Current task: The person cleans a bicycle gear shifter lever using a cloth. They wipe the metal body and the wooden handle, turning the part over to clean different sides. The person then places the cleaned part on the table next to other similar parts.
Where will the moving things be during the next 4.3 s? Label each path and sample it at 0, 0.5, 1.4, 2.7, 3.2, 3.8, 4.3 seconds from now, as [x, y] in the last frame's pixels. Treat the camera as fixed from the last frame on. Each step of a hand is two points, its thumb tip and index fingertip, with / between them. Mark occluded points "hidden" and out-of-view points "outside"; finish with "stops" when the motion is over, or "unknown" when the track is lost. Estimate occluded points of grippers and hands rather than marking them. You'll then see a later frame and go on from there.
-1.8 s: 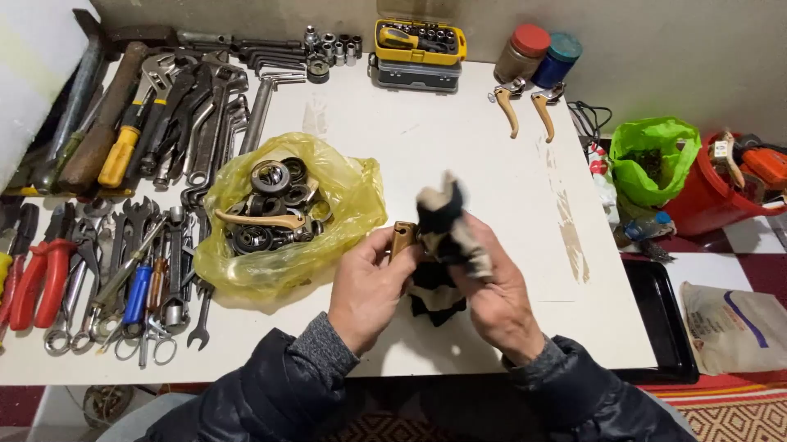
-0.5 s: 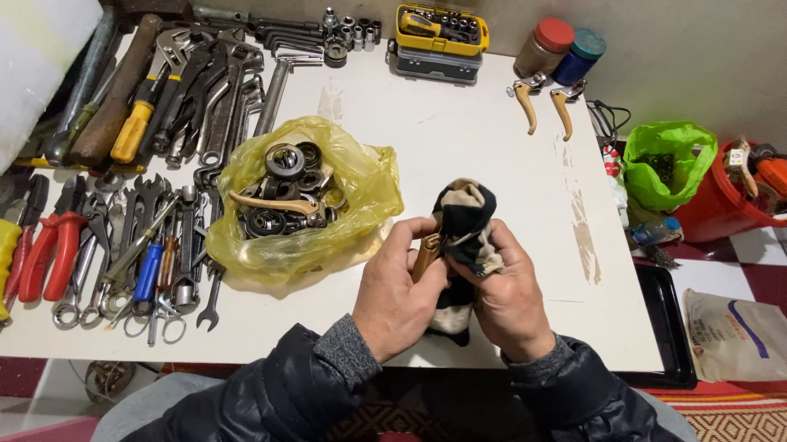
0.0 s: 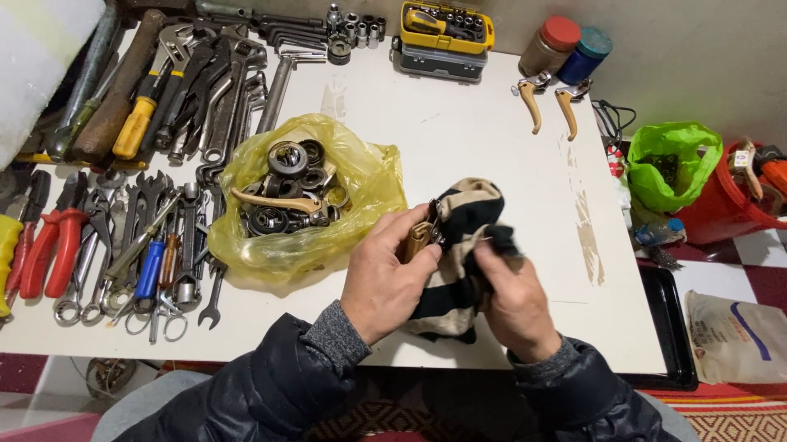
metal bicycle lever with wooden handle: [418, 241] [444, 256] [439, 253] [428, 260] [436, 254] [427, 245] [429, 268]
left hand: [432, 248]/[428, 203] [459, 265]/[458, 223] [454, 257]/[456, 229] [434, 235]/[431, 218] [453, 253]/[448, 219] [437, 233]/[440, 218] [429, 222]/[444, 252]
right hand: [472, 238]/[456, 251] [468, 253]/[464, 221] [463, 262]/[457, 227] [490, 231]/[468, 227] [458, 245]/[449, 219] [444, 249]/[433, 247] [452, 256]/[456, 210]

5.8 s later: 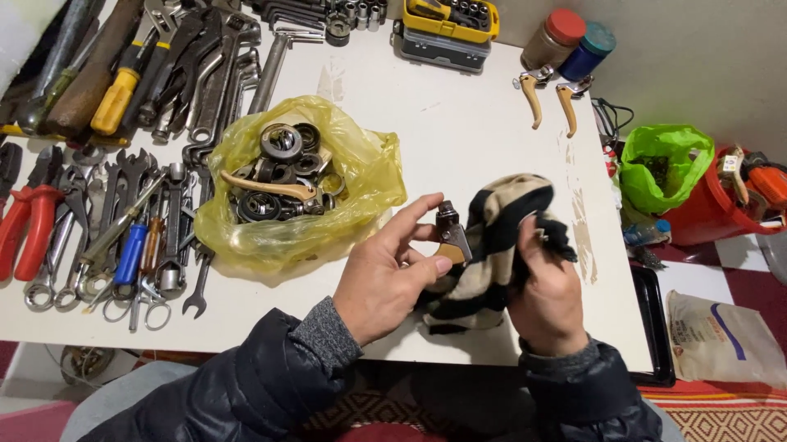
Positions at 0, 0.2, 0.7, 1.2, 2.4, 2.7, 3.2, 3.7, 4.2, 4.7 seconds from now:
metal bicycle lever with wooden handle: [451, 248] [441, 243] [445, 252] [449, 258] [449, 231] [445, 233] [458, 249] [455, 254] [450, 249] [450, 250]
black and beige striped cloth: [489, 252] [468, 264] [466, 273] [469, 270] [465, 271] [453, 286] [465, 284] [463, 285] [466, 276] [465, 277]
left hand: [440, 262]/[431, 197] [445, 269]/[446, 203] [444, 274]/[433, 210] [445, 276]/[439, 215] [442, 275]/[438, 210] [442, 276]/[436, 206] [447, 273]/[438, 198] [448, 278]/[445, 206] stops
right hand: [507, 220]/[482, 217] [459, 261]/[442, 228] [458, 241]/[448, 239] [459, 241]/[457, 226] [460, 250]/[464, 237] [461, 249]/[466, 233] [487, 245]/[486, 222] [477, 236]/[466, 227] [471, 234]/[476, 207] [476, 232]/[475, 212]

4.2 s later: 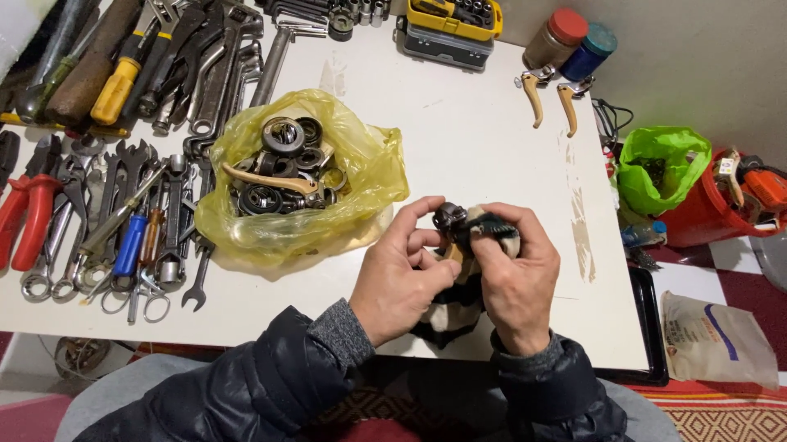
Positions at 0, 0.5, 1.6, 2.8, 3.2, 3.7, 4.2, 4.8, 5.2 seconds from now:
metal bicycle lever with wooden handle: [454, 246] [454, 246] [447, 236] [436, 254] [440, 244] [446, 231] [443, 227] stops
black and beige striped cloth: [470, 273] [469, 273] [461, 283] [487, 237] [466, 272] [473, 268] [454, 268] [440, 286] [442, 295]
left hand: [451, 269]/[442, 201] [453, 269]/[445, 201] [453, 252]/[448, 193] [447, 234]/[464, 221] [455, 255]/[478, 235] [461, 248]/[480, 227] [449, 253]/[467, 228] [431, 218]/[460, 207] [435, 220]/[463, 198]
right hand: [475, 231]/[480, 204] [480, 229]/[480, 208] [476, 235]/[472, 231] [478, 224]/[495, 199] [473, 234]/[470, 212] [480, 216]/[483, 200] [485, 231]/[475, 214] [452, 257]/[447, 235] [465, 264]/[456, 248]

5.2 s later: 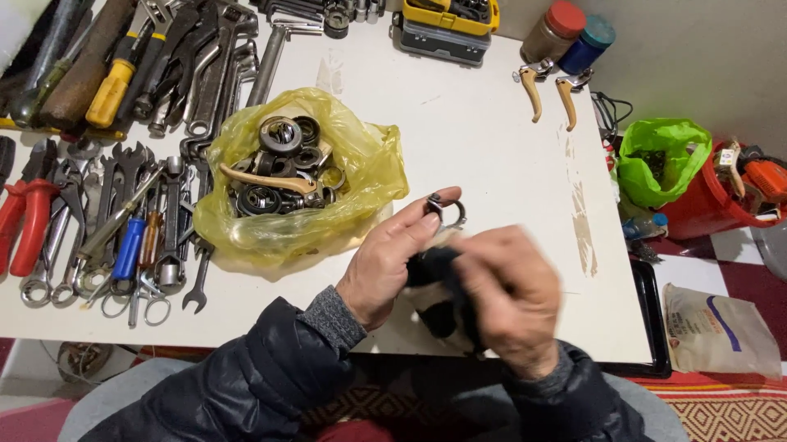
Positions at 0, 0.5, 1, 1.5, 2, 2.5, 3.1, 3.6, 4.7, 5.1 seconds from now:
metal bicycle lever with wooden handle: [440, 219] [446, 264] [446, 257] [398, 246] [355, 235] [440, 251] [435, 252] [444, 245] [424, 269] [413, 256]
black and beige striped cloth: [443, 292] [463, 268] [469, 282] [463, 281] [472, 288] [488, 286] [480, 275] [458, 276] stops
left hand: [434, 217]/[461, 194] [451, 234]/[471, 222] [450, 233]/[466, 233] [440, 244]/[448, 253] [440, 267]/[434, 277] [442, 221]/[459, 212] [434, 218]/[461, 216] [437, 218]/[451, 215] [437, 212]/[460, 226] [455, 232]/[462, 231]
right hand: [464, 261]/[455, 245] [473, 212]/[470, 205] [488, 223]/[485, 214] [450, 232]/[446, 222] [451, 248]/[446, 243] [516, 233]/[505, 218] [508, 224]/[503, 205] [471, 232]/[464, 228] [465, 261]/[459, 225] [467, 245]/[463, 231]

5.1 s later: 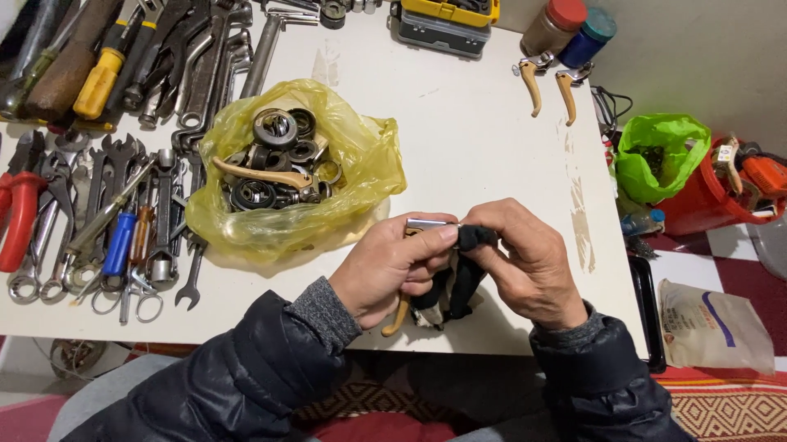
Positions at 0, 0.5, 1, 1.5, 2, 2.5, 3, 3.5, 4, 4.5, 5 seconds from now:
metal bicycle lever with wooden handle: [412, 252] [414, 254] [415, 241] [413, 247] [418, 253] [417, 251] [424, 232] [420, 237] [416, 241] [412, 244] [409, 231]
black and beige striped cloth: [457, 276] [456, 259] [454, 280] [449, 293] [457, 262] [471, 263] [451, 247] [442, 254] [453, 262] [462, 242] [481, 261]
left hand: [455, 227]/[462, 226] [437, 207]/[438, 234] [446, 221]/[450, 231] [433, 219]/[448, 234] [440, 222]/[450, 240] [434, 215]/[448, 217] [442, 225]/[446, 220] [420, 205]/[446, 216] [441, 218]/[454, 212] [460, 257]/[427, 206] [445, 236]/[422, 203]
right hand: [467, 241]/[463, 227] [478, 224]/[469, 201] [495, 224]/[478, 217] [479, 219]/[464, 215] [492, 227]/[475, 198] [540, 211]/[499, 206] [473, 217]/[455, 226] [473, 229]/[460, 194] [472, 219]/[475, 200] [501, 204]/[500, 178] [500, 251]/[496, 214]

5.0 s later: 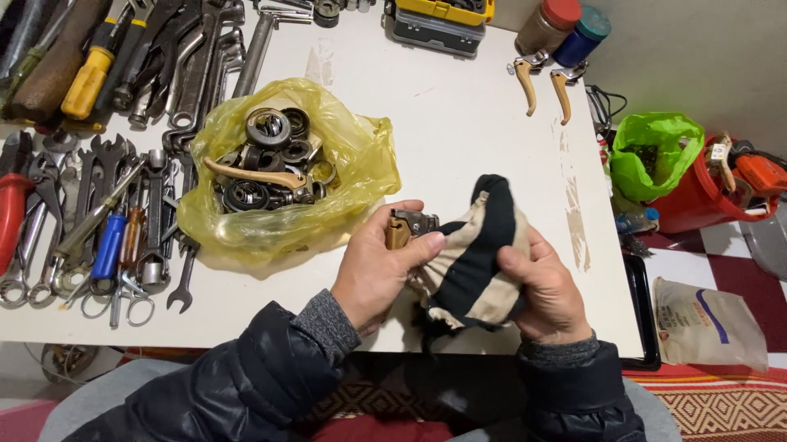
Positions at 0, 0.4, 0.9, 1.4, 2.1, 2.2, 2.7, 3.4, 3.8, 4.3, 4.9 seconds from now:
metal bicycle lever with wooden handle: [401, 231] [424, 226] [418, 240] [413, 254] [412, 242] [403, 249] [408, 256] [416, 266] [416, 258] [416, 265] [408, 263]
black and beige striped cloth: [473, 260] [476, 244] [444, 229] [462, 235] [478, 241] [479, 245] [434, 232] [451, 245] [460, 250] [454, 241] [457, 256]
left hand: [437, 235]/[414, 202] [407, 202]/[420, 210] [421, 227]/[441, 241] [405, 205]/[431, 219] [405, 203]/[413, 234] [398, 195]/[418, 221] [417, 219]/[417, 253] [415, 216]/[434, 229] [411, 216]/[436, 226] [415, 213]/[433, 238] [411, 205]/[432, 233]
right hand: [492, 250]/[488, 213] [486, 244]/[500, 225] [444, 223]/[447, 231] [470, 242]/[462, 229] [508, 201]/[496, 226] [505, 209]/[489, 217] [442, 215]/[444, 220] [463, 226]/[453, 221] [474, 187]/[459, 199] [484, 228]/[468, 221] [465, 209]/[440, 206]

